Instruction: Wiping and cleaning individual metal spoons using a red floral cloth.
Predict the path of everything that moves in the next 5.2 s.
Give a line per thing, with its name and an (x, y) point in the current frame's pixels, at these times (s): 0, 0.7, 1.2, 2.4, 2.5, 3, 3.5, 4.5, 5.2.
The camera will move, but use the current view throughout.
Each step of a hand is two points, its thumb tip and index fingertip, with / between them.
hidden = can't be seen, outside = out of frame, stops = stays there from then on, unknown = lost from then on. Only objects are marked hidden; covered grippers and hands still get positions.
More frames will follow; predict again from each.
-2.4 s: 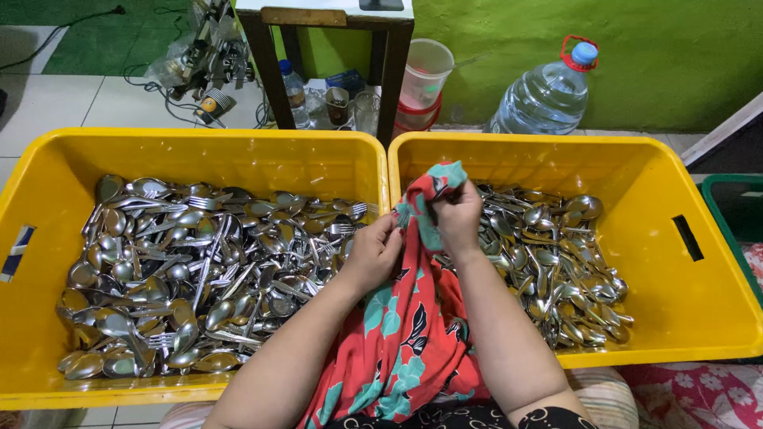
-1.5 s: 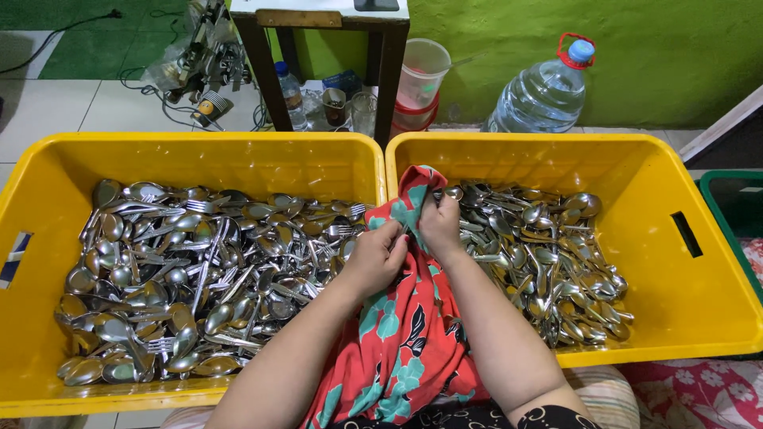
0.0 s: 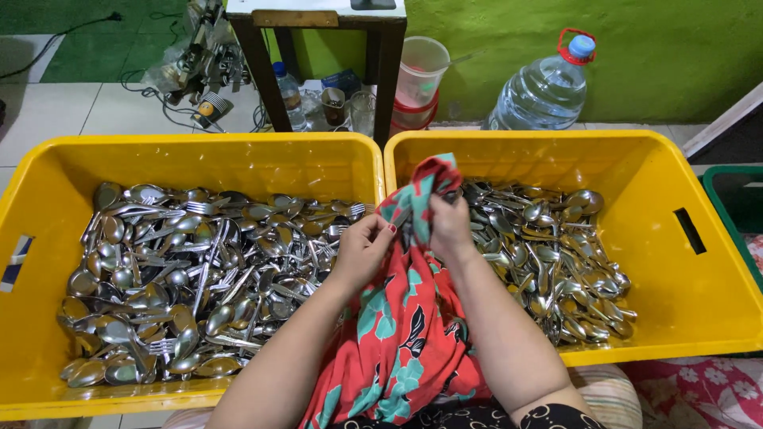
metal spoon: hidden (432, 182) (461, 169) hidden hidden hidden hidden hidden hidden
left hand: (390, 230)/(391, 242) (376, 226)/(382, 235) (377, 211)/(378, 220) (343, 195)/(349, 199) (371, 206)/(355, 194) (346, 196)/(345, 198) (374, 236)/(375, 230) (370, 213)/(336, 180) (390, 219)/(374, 202)
right hand: (422, 196)/(426, 187) (386, 223)/(395, 199) (409, 204)/(414, 189) (464, 175)/(448, 188) (469, 170)/(455, 192) (408, 211)/(420, 179) (537, 169)/(521, 159) (411, 212)/(400, 206) (380, 227)/(382, 227)

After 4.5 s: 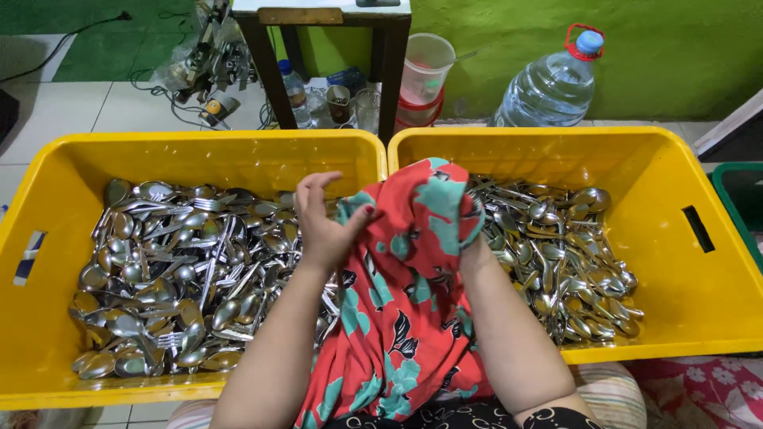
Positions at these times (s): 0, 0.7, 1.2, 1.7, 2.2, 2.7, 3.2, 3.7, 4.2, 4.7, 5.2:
red floral cloth: (399, 296) (396, 320) (395, 327) (387, 319) (389, 319) (402, 304) (391, 306) (406, 297) (404, 308) (390, 309) (390, 307)
left hand: (373, 210)/(340, 178) (393, 216)/(377, 199) (386, 221)/(385, 222) (345, 191)/(346, 204) (351, 197)/(350, 207) (364, 208)/(372, 201) (350, 197)/(352, 198) (396, 256)/(389, 238) (423, 266)/(430, 260) (343, 280)/(335, 246) (333, 256)/(337, 248)
right hand: (415, 209)/(403, 204) (384, 225)/(385, 224) (388, 215)/(382, 205) (386, 217)/(378, 225) (384, 275)/(375, 261) (436, 211)/(373, 212) (435, 199)/(405, 195) (439, 190)/(422, 183) (438, 197)/(433, 186) (416, 205)/(414, 180) (418, 197)/(416, 197)

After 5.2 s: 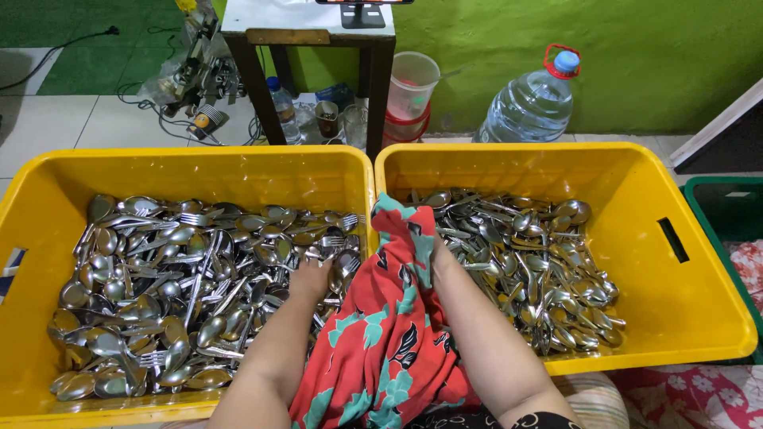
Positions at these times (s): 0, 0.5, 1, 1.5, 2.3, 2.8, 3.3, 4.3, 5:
red floral cloth: (381, 324) (383, 323) (384, 320) (379, 327) (382, 319) (382, 329) (388, 324) (392, 323) (397, 317)
metal fork: hidden hidden hidden (352, 254) (363, 226) (370, 208) hidden hidden (400, 210)
left hand: (324, 272)/(328, 263) (333, 288)/(322, 288) (306, 242)/(301, 246) (351, 235)/(358, 230) (372, 232)/(365, 229) (365, 227)/(360, 223) (387, 251)/(388, 255) (397, 244)/(397, 256) (391, 237)/(390, 250)
right hand: (409, 214)/(407, 214) (386, 210)/(402, 232) (396, 203)/(386, 206) (362, 213)/(359, 223) (380, 237)/(375, 233) (374, 248)/(373, 238) (409, 209)/(403, 213) (418, 201)/(412, 200) (409, 196)/(393, 201)

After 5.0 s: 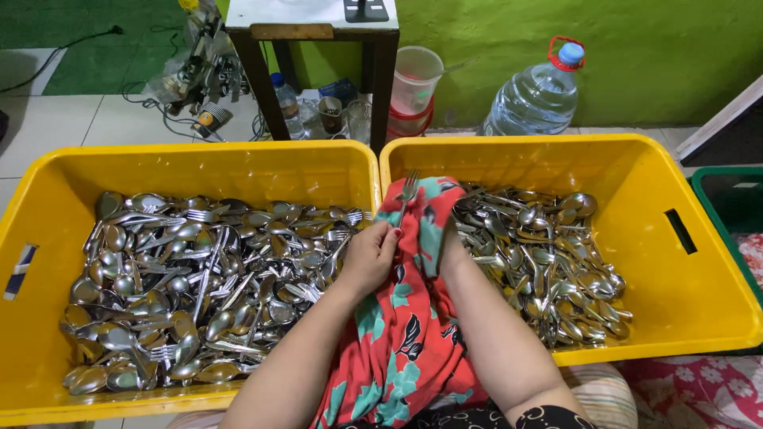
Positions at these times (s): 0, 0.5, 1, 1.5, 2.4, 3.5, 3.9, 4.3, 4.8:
red floral cloth: (403, 312) (400, 318) (394, 324) (395, 323) (395, 319) (398, 318) (399, 315) (392, 326) (390, 328)
metal fork: (405, 205) (407, 199) (408, 194) (411, 192) (434, 192) (422, 171) (418, 167) (375, 190) (351, 202)
left hand: (396, 232)/(395, 245) (397, 237)/(393, 246) (382, 229)/(390, 235) (390, 236)/(390, 242) (392, 223)/(391, 231) (390, 239)/(397, 226) (401, 239)/(392, 213) (368, 213)/(373, 206) (367, 212)/(370, 223)
right hand: (414, 191)/(397, 196) (420, 194)/(416, 196) (385, 214)/(385, 208) (395, 212)/(395, 211) (409, 211)/(413, 207) (414, 203)/(409, 199) (428, 193)/(424, 197) (389, 218)/(385, 216) (378, 226)/(373, 237)

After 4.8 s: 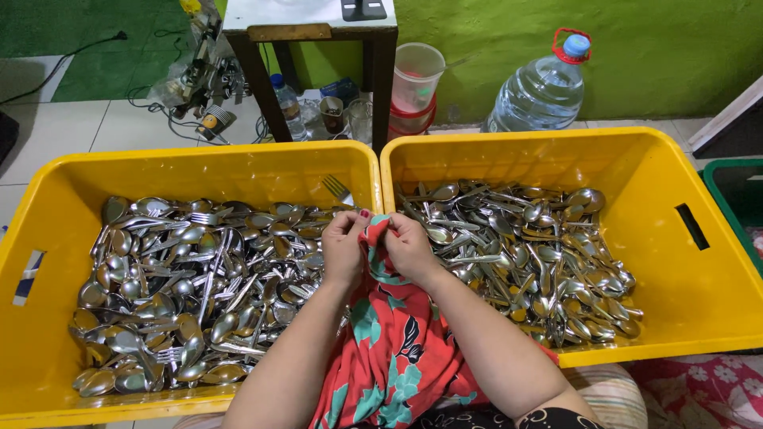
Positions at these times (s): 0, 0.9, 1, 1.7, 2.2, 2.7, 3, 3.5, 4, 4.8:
red floral cloth: (391, 328) (390, 313) (390, 315) (390, 328) (390, 336) (388, 319) (393, 311) (393, 310) (389, 311) (394, 316)
metal fork: (351, 201) (301, 198) (327, 200) (340, 206) (368, 225) hidden hidden hidden hidden hidden
metal spoon: hidden hidden hidden hidden hidden hidden (349, 263) (339, 244) (322, 212) hidden
left hand: (367, 211)/(369, 222) (298, 189)/(303, 199) (328, 193)/(333, 206) (355, 208)/(354, 218) (370, 215)/(370, 215) (341, 243)/(327, 232) (345, 283)/(342, 263) (330, 229)/(329, 227) (320, 188)/(313, 196) (387, 227)/(384, 206)
right hand: (378, 226)/(373, 237) (412, 198)/(410, 186) (422, 197)/(414, 195) (366, 226)/(365, 239) (354, 280)/(366, 285) (405, 206)/(402, 216) (418, 204)/(414, 205) (419, 183)/(409, 200) (405, 199)/(395, 191) (404, 200)/(401, 190)

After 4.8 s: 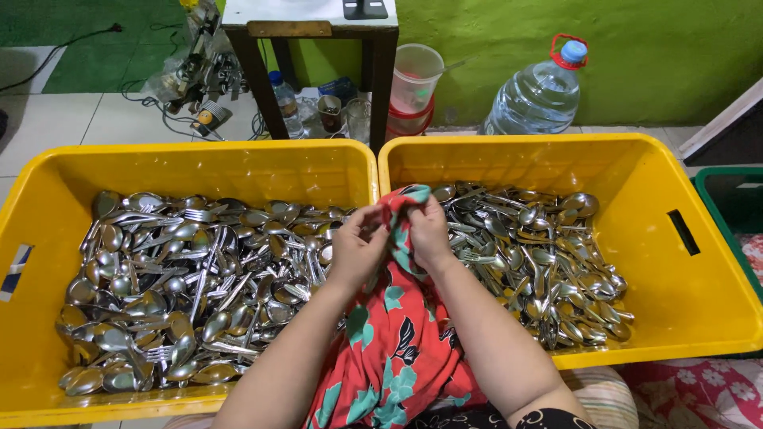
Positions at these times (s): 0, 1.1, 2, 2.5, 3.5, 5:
left hand: (386, 230)/(383, 208) (405, 245)/(407, 261) (404, 246)/(405, 262) (399, 241)/(396, 253) (401, 238)/(400, 241) (400, 245)/(395, 250)
right hand: (403, 203)/(399, 193) (413, 193)/(409, 189) (422, 186)/(430, 180) (414, 197)/(418, 186) (375, 216)/(375, 183) (419, 198)/(417, 195)

